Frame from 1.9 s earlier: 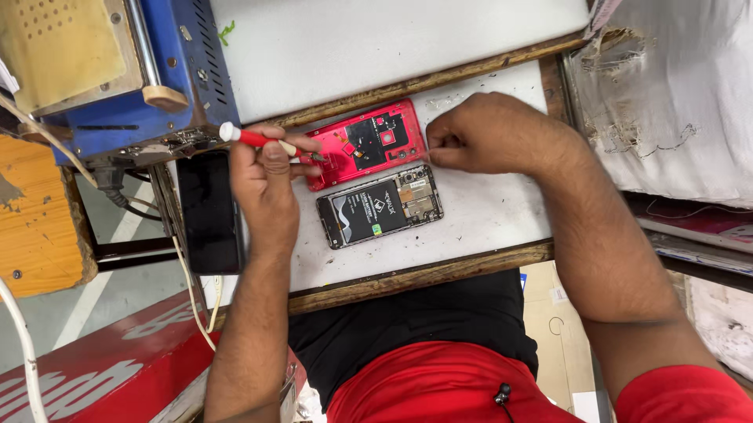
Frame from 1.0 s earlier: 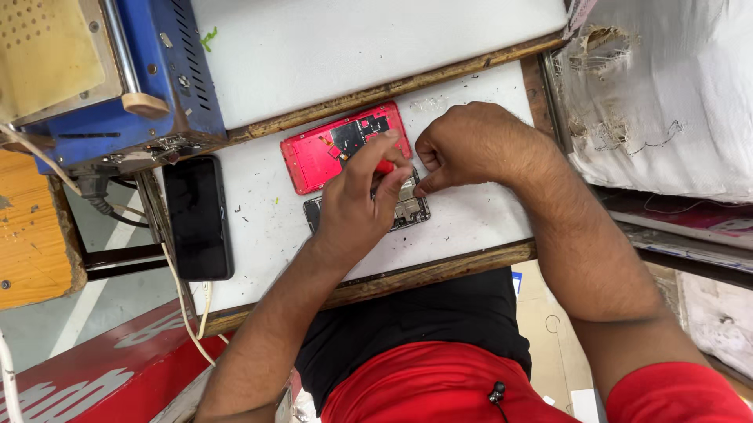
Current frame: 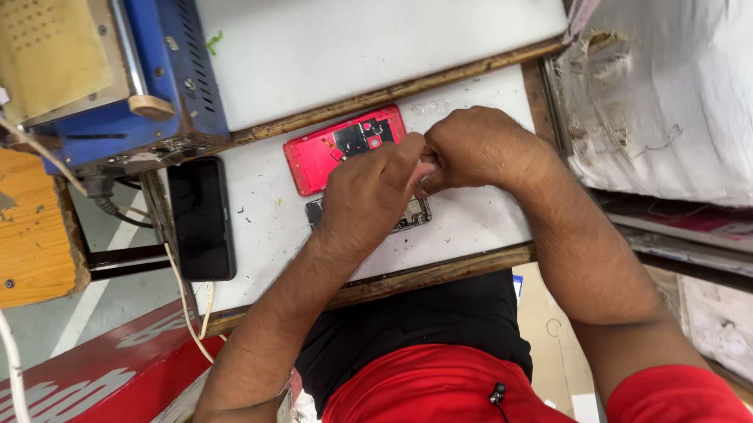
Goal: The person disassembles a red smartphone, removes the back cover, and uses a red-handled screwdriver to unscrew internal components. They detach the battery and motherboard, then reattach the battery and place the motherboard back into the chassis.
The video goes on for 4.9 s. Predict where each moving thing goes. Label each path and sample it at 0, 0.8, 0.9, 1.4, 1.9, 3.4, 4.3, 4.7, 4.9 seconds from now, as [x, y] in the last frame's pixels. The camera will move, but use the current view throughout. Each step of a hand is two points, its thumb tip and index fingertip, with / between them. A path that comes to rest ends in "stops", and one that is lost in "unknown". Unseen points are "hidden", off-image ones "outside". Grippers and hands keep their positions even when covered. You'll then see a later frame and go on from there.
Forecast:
red-handled screwdriver: hidden hidden hidden hidden hidden [365, 166] [289, 171] [338, 340] [366, 350]
left hand: [425, 170]/[416, 140] [434, 167]/[414, 152] [428, 163]/[411, 141] [425, 165]/[407, 139] [429, 164]/[410, 144] [391, 169]/[362, 139] [308, 166]/[265, 142] [339, 316]/[339, 306] [402, 408]/[416, 399]
right hand: [424, 197]/[444, 169] [427, 200]/[443, 168] [427, 199]/[444, 171] [431, 195]/[439, 174] [426, 179]/[437, 160] [419, 175]/[413, 161] [352, 170]/[352, 153] [369, 143]/[352, 129] [398, 154]/[391, 145]

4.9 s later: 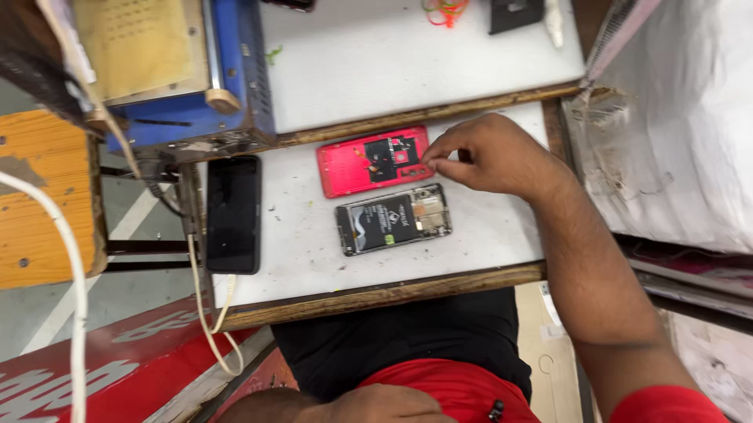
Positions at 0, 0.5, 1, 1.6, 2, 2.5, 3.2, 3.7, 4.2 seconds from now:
red-handled screwdriver: [397, 347] [462, 376] [428, 203] [425, 200] hidden hidden hidden hidden hidden
left hand: [421, 413]/[435, 406] [439, 344]/[457, 329] [435, 213]/[437, 178] [438, 209]/[428, 174] [448, 222]/[463, 197] [455, 217]/[461, 200] [456, 220]/[478, 200] [457, 213]/[459, 191] [451, 214]/[466, 195]
right hand: [432, 169]/[426, 161] [448, 198]/[439, 184] [448, 196]/[438, 183] [446, 195]/[441, 184] [448, 195]/[440, 184] [455, 193]/[441, 185] [452, 194]/[441, 185] [454, 193]/[439, 179] [452, 189]/[432, 176]

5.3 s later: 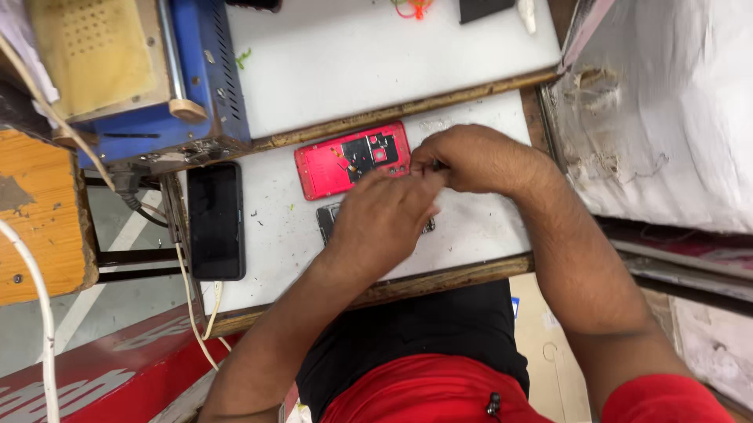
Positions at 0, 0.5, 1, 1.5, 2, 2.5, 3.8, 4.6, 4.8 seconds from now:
red-handled screwdriver: hidden [402, 195] [402, 200] [405, 203] [398, 200] [390, 196] [428, 226] [432, 231] hidden
left hand: [428, 211]/[442, 184] [419, 206]/[411, 169] [416, 209]/[408, 167] [417, 210]/[412, 171] [422, 218]/[440, 196] [412, 205]/[407, 169] [429, 239]/[448, 223] stops

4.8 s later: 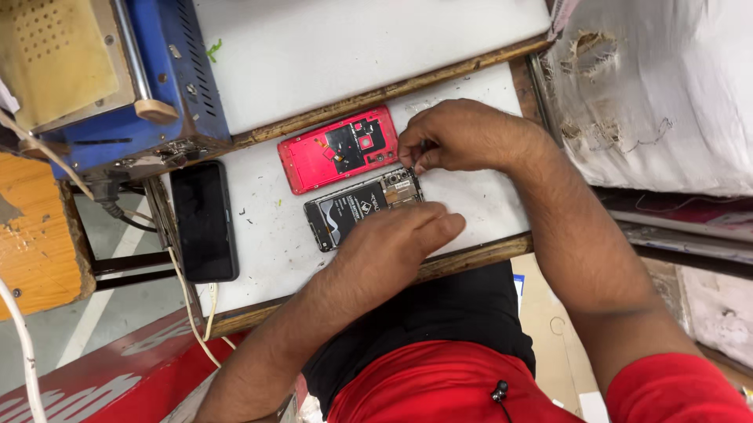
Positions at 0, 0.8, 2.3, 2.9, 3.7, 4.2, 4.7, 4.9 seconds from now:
red-handled screwdriver: hidden hidden [393, 204] [262, 154] [259, 157] [274, 166] [251, 165] [237, 174]
left hand: [425, 232]/[449, 211] [426, 223]/[437, 204] [411, 206]/[391, 186] [279, 148]/[241, 132] [269, 148]/[236, 140] [294, 159]/[251, 151] [273, 160]/[227, 150] [258, 164]/[199, 141]
right hand: [417, 175]/[409, 165] [421, 176]/[413, 165] [415, 171]/[409, 165] [360, 139]/[361, 132] [340, 164]/[335, 144] [339, 160]/[338, 147] [338, 150]/[335, 138] [346, 140]/[334, 127]

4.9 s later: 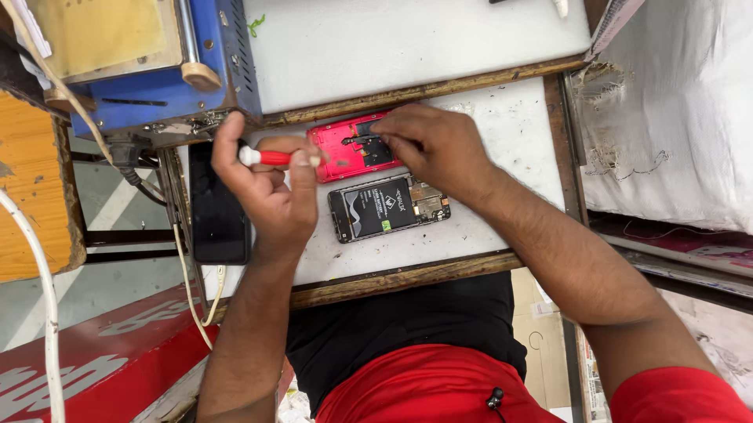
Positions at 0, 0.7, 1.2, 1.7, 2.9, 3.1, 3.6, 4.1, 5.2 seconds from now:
red-handled screwdriver: [282, 159] [408, 188] [440, 224] [447, 226] [368, 218] [374, 224] [342, 203] [357, 153] [286, 174]
opened smartphone chassis: [388, 206] [388, 206] [388, 206] [388, 206] [388, 206] [388, 206] [395, 168] [437, 117] [423, 149]
black phone battery: [378, 208] [378, 208] [378, 208] [378, 208] [378, 208] [378, 208] [381, 180] [434, 138] [427, 174]
left hand: [304, 151]/[249, 121] [400, 206]/[400, 179] [425, 227]/[437, 209] [425, 224]/[437, 215] [373, 231]/[367, 195] [376, 245]/[369, 199] [388, 216]/[352, 178] [373, 162]/[342, 133] [422, 144]/[419, 115]
right hand: [386, 138]/[376, 123] [441, 88]/[437, 77] [437, 93]/[434, 81] [434, 93]/[432, 85] [441, 87]/[439, 78] [441, 88]/[437, 79] [498, 56]/[452, 30] [500, 57]/[415, 45] [461, 90]/[385, 81]

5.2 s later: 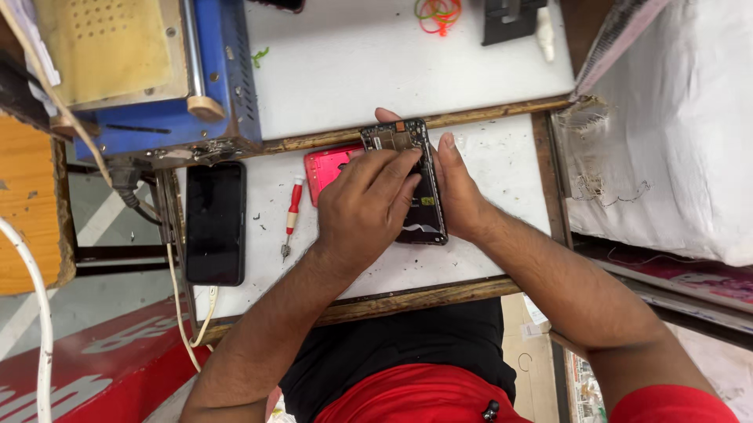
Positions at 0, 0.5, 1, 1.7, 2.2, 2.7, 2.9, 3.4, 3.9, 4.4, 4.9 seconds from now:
opened smartphone chassis: [416, 182] [412, 179] [417, 166] [461, 157] [441, 174] [419, 189] [421, 189] [420, 192] [420, 189] [419, 192] [414, 182]
black phone battery: [420, 207] [415, 210] [411, 209] [382, 172] [368, 167] [368, 174] [368, 176] [368, 184] stops
left hand: [416, 179]/[414, 153] [417, 187]/[407, 175] [403, 196]/[407, 169] [371, 214]/[382, 189] [375, 198]/[374, 177] [403, 189]/[385, 133] [404, 191]/[386, 138] [404, 191]/[387, 145] [403, 184]/[382, 141] [403, 186]/[380, 142] [393, 173]/[393, 147]
right hand: [454, 131]/[381, 116] [440, 136]/[379, 120] [438, 120]/[399, 96] [471, 115]/[456, 72] [453, 133]/[424, 102] [462, 125]/[398, 120] [458, 125]/[398, 118] [453, 132]/[395, 126] [450, 138]/[397, 124] [446, 145]/[391, 127] [424, 149]/[412, 119]

